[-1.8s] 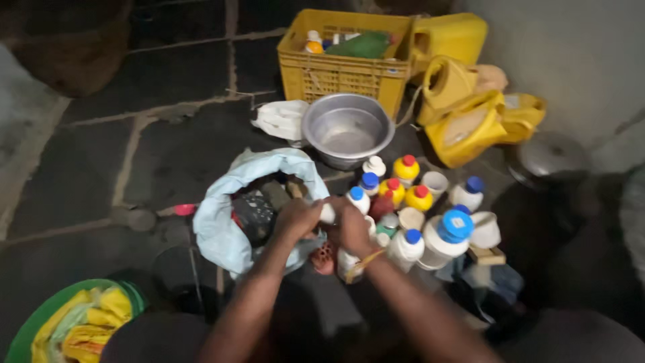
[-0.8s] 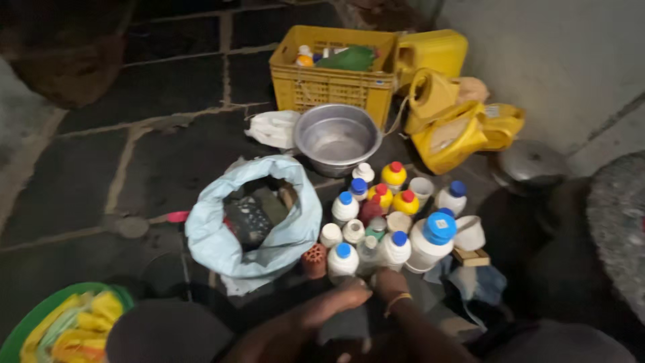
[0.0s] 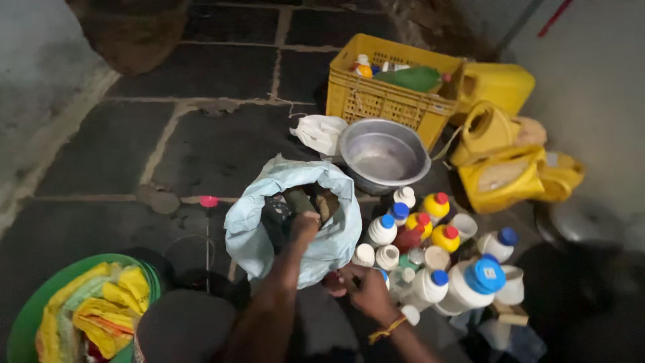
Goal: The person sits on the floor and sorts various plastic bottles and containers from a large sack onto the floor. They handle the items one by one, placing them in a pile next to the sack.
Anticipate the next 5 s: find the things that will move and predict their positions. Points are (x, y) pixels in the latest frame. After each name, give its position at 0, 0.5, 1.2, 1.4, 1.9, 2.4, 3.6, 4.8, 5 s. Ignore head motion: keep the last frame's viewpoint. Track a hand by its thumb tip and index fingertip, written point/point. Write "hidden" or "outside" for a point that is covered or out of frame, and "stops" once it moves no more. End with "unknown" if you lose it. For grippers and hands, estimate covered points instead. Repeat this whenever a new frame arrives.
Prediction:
light blue woven sack: (292, 222) (291, 228) (286, 222) (284, 219) (288, 229) (305, 239) (305, 239) (277, 239) (284, 237)
brown cylindrical container: (326, 204) (326, 204) (329, 215) (322, 210) (321, 225) (358, 262) (474, 339) (454, 315) (454, 315)
left hand: (322, 217)/(322, 215) (328, 234)/(324, 229) (331, 219)/(324, 212) (324, 203)/(315, 193) (311, 218)/(307, 215) (353, 245)/(338, 246) (412, 298)/(418, 290) (317, 247)/(311, 250) (319, 253)/(314, 255)
right hand: (347, 278)/(343, 274) (333, 247)/(329, 239) (338, 258)/(341, 258) (334, 257)/(333, 254) (349, 248)/(342, 247) (381, 248)/(353, 266) (490, 306)/(508, 297) (329, 281)/(315, 252) (336, 275)/(335, 271)

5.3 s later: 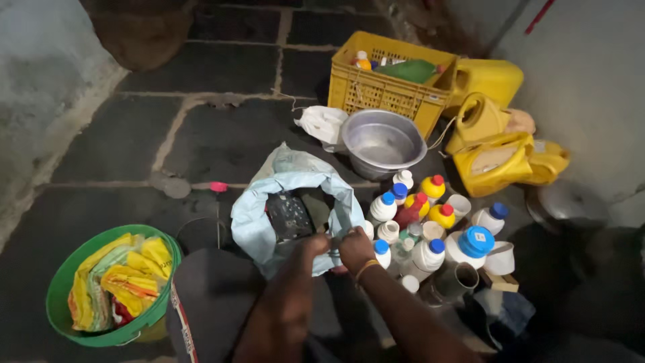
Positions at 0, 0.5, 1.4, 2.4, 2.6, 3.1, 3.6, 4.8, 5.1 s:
light blue woven sack: (296, 214) (310, 213) (291, 210) (295, 215) (295, 215) (295, 215) (295, 215) (295, 215) (291, 220)
long olive-green pipe piece: (315, 210) (315, 210) (311, 218) (309, 236) (281, 251) (211, 290) (185, 213) (212, 230) (222, 232)
left hand: (334, 239)/(328, 241) (332, 226)/(325, 228) (324, 211)/(319, 211) (316, 260)/(302, 269) (280, 284)/(256, 293) (168, 339)/(166, 332) (202, 248)/(197, 262) (244, 253)/(233, 243) (285, 260)/(274, 235)
right hand: (344, 253)/(348, 253) (337, 253)/(337, 243) (319, 235)/(322, 226) (309, 243)/(296, 250) (284, 268)/(266, 270) (206, 314)/(182, 307) (204, 246)/(195, 246) (273, 245)/(265, 237) (321, 253)/(323, 250)

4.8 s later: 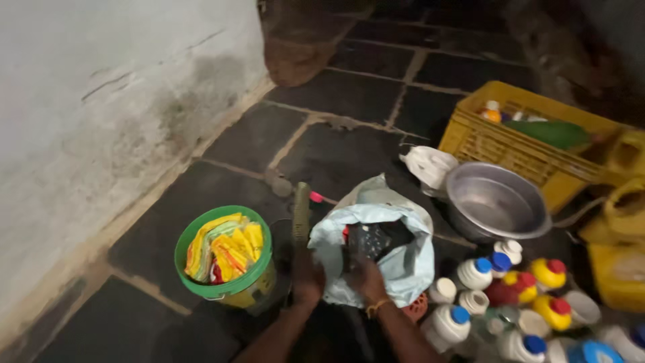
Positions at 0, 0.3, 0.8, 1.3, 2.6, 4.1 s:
light blue woven sack: (373, 244) (375, 250) (379, 251) (379, 257) stops
dirty black rectangular tray: (369, 242) (369, 242) (369, 242) (385, 253) (402, 265) (481, 255)
left hand: (323, 267)/(316, 253) (359, 288)/(355, 260) (361, 287)/(358, 267) (379, 264)/(379, 260) (409, 263)/(392, 238) (427, 258)/(434, 252)
right hand: (351, 270)/(346, 259) (397, 296)/(401, 294) (400, 294)/(405, 294) (380, 273)/(377, 261) (410, 281)/(392, 281) (497, 298)/(486, 266)

